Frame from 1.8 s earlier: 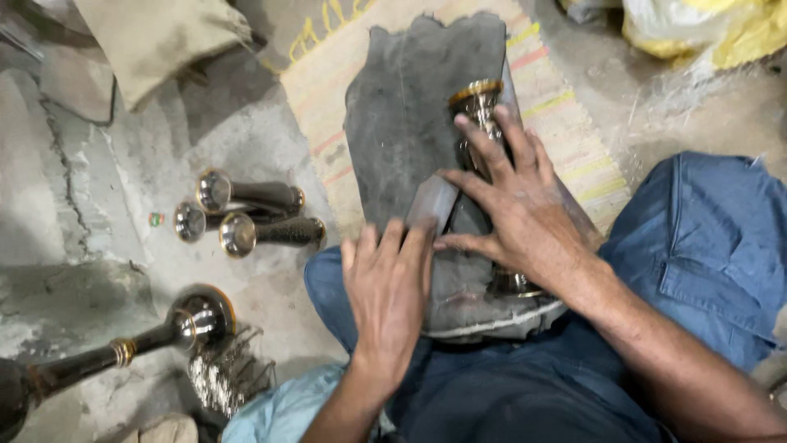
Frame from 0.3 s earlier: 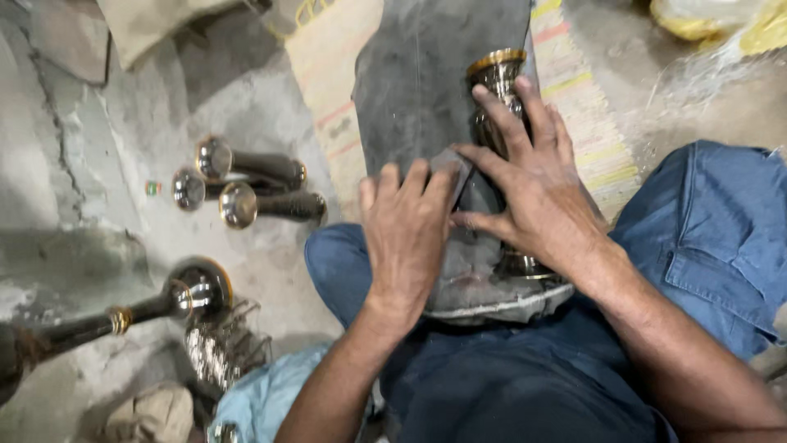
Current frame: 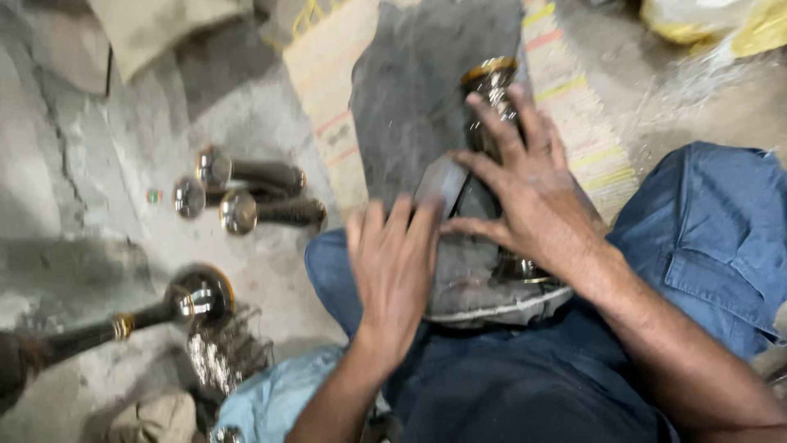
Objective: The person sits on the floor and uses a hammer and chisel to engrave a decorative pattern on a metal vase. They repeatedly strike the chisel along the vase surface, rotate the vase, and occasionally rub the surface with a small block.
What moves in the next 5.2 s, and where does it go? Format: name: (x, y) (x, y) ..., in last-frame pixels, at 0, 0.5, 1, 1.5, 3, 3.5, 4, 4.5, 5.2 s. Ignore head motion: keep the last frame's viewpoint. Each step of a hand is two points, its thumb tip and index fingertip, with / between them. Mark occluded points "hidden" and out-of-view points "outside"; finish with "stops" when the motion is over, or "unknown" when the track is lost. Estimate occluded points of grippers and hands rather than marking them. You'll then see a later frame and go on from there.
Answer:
thin metal chisel: hidden (446, 226) (458, 228) (461, 222) hidden hidden hidden hidden hidden
left hand: (433, 224)/(433, 197) (439, 241)/(436, 217) (457, 242)/(464, 226) (462, 238)/(466, 224) (426, 231)/(428, 196) (431, 221)/(437, 183) (434, 226)/(438, 187) (435, 221)/(441, 186) (436, 217)/(439, 184)
right hand: (452, 238)/(455, 160) (467, 239)/(470, 167) (480, 231)/(469, 218) (482, 225)/(470, 215) (446, 230)/(453, 165) (452, 233)/(455, 164) (454, 232)/(455, 165) (460, 230)/(461, 162) (456, 226)/(458, 160)

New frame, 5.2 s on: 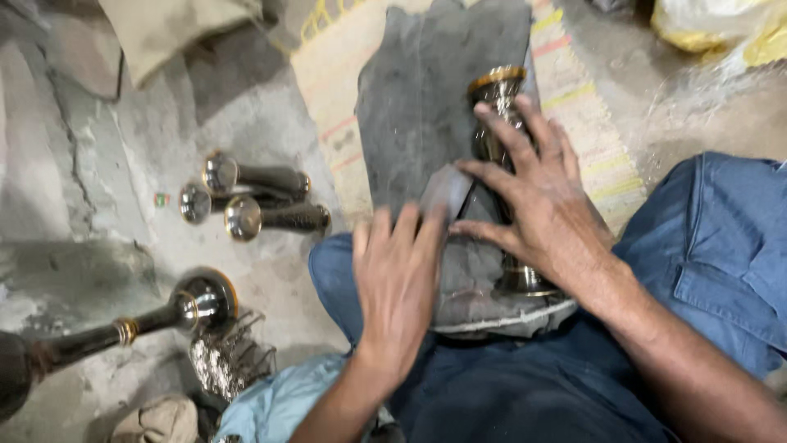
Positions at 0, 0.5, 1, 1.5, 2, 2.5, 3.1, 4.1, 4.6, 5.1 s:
dark engraved metal vase with gold rim: (510, 178) (510, 178) (510, 178) (510, 178) (510, 178) (510, 178) (522, 176) (455, 209) stops
small grey sharpening stone: (443, 197) (449, 192) (457, 191) (440, 200) (448, 190) (392, 192) (339, 193) (379, 205) stops
left hand: (441, 225)/(444, 192) (440, 220)/(447, 188) (454, 198)/(456, 170) (437, 228)/(433, 212) (452, 211)/(445, 202) (464, 175)/(457, 170) (362, 192)/(319, 196) (389, 187)/(368, 181) (385, 188)/(366, 179) (365, 173)/(360, 167)
right hand: (461, 234)/(464, 167) (463, 239)/(465, 171) (462, 233)/(470, 131) (452, 240)/(458, 174) (457, 238)/(459, 173) (468, 232)/(478, 122) (502, 169)/(545, 88) (438, 194)/(471, 123) (434, 208)/(444, 131) (457, 222)/(501, 110)

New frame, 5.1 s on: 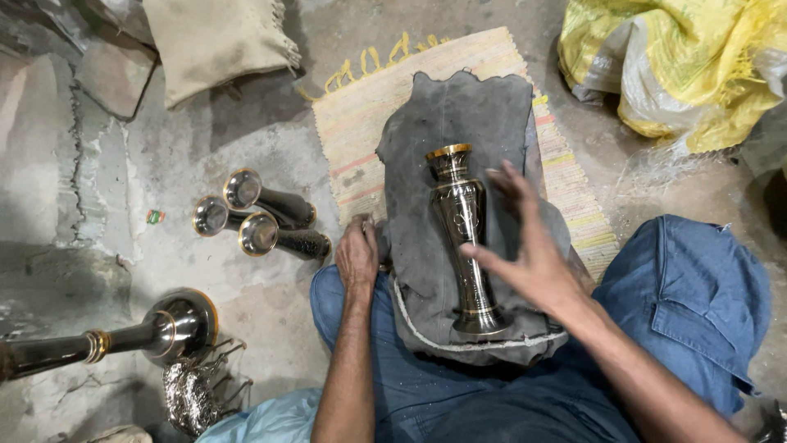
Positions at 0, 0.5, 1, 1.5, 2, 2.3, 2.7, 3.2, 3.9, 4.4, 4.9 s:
thin metal chisel: hidden hidden hidden hidden hidden hidden (358, 253) (429, 168) (478, 172) (502, 190) (477, 169)
wooden block mallet: (579, 271) (579, 271) (579, 271) (579, 271) (579, 271) (579, 271) (579, 261) (607, 168) (575, 174) (584, 196) (572, 130)
left hand: (370, 210)/(365, 204) (390, 251)/(388, 233) (394, 264)/(396, 253) (410, 268)/(398, 241) (406, 266)/(391, 237) (398, 264)/(389, 246) (382, 256)/(366, 248) (445, 179)/(432, 158) (478, 198)/(483, 157) (496, 208)/(508, 172) (478, 197)/(471, 155)
right hand: (461, 255)/(505, 162) (514, 233)/(528, 203) (523, 237)/(576, 183) (439, 249)/(472, 177) (456, 258)/(484, 175) (443, 254)/(471, 178) (554, 217)/(565, 184) (587, 164)/(622, 143) (565, 212)/(592, 167) (604, 203)/(621, 190) (589, 176)/(603, 149)

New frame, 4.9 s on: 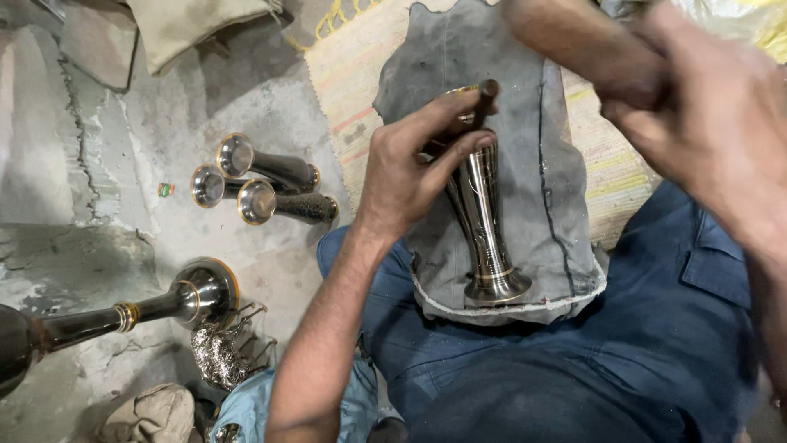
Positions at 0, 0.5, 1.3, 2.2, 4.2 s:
thin metal chisel: (482, 111) (431, 136) (501, 130) (519, 169) (467, 130)
wooden block mallet: (596, 52) (471, 66) (600, 111) (680, 168) (505, 53)
left hand: (484, 144)/(475, 94) (455, 147)/(432, 132) (507, 154)/(507, 104) (504, 183)/(528, 153) (479, 156)/(468, 123)
right hand: (617, 108)/(635, 72) (539, 48)/(538, 8) (631, 129)/(662, 112) (627, 150)/(655, 154) (588, 69)/(596, 39)

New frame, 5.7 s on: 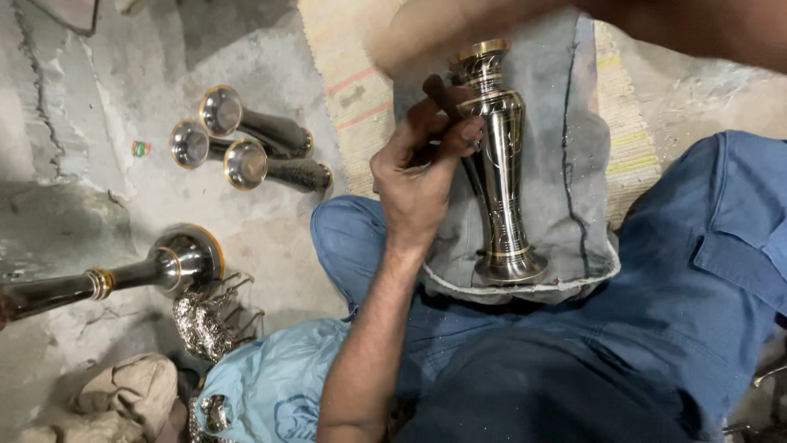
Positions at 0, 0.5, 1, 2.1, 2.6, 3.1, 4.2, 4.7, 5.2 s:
thin metal chisel: (449, 108) (433, 131) (474, 108) (453, 125) (431, 143) (453, 126) (495, 142) (452, 138) (433, 160)
wooden block mallet: hidden hidden (537, 17) hidden hidden hidden (597, 100) hidden hidden
left hand: (471, 129)/(458, 102) (458, 136)/(439, 122) (488, 136)/(477, 101) (473, 141)/(458, 118) (456, 144)/(440, 135) (480, 143)/(460, 119) (498, 163)/(501, 124) (470, 151)/(457, 129) (457, 159)/(433, 150)

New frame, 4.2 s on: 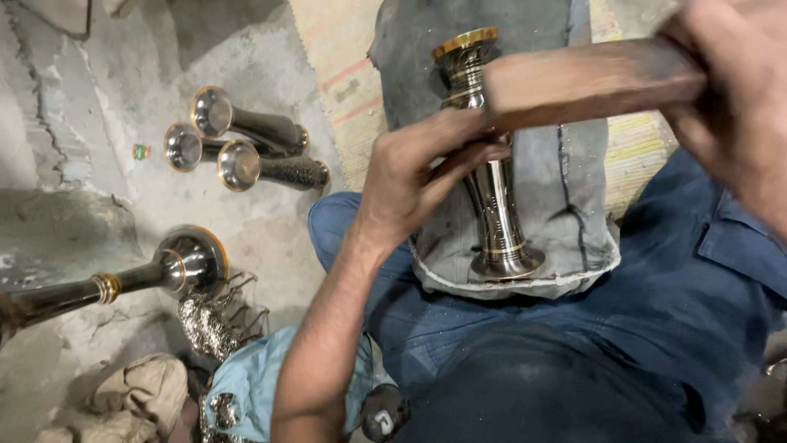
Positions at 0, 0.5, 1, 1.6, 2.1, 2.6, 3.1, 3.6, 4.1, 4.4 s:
thin metal chisel: (489, 133) (446, 130) (427, 154) (444, 140) (514, 131) (519, 117) (549, 155) (472, 166) (347, 144) (360, 141)
wooden block mallet: (596, 84) hidden hidden (418, 64) (630, 84) (653, 90) (652, 157) (629, 173) (516, 51) (527, 53)
left hand: (493, 155)/(495, 114) (465, 143)/(451, 120) (452, 152)/(427, 144) (471, 145)/(451, 128) (510, 157)/(509, 110) (514, 157)/(516, 102) (523, 173)/(554, 132) (455, 166)/(480, 149) (370, 130)/(346, 124) (408, 154)/(367, 139)

